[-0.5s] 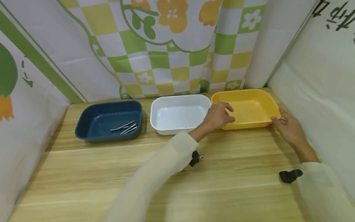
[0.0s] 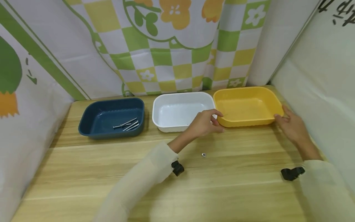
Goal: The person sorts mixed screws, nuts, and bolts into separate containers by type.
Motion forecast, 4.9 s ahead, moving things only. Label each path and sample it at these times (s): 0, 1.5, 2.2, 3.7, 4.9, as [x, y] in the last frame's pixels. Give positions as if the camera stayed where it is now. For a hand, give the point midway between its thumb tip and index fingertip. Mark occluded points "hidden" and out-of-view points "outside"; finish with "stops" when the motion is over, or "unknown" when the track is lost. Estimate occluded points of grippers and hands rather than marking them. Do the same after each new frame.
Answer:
small silver nut: [204, 155] [204, 155] [204, 156] [226, 126] [235, 113]
left hand: [226, 123] [204, 154] [206, 157] [228, 127] [238, 114]

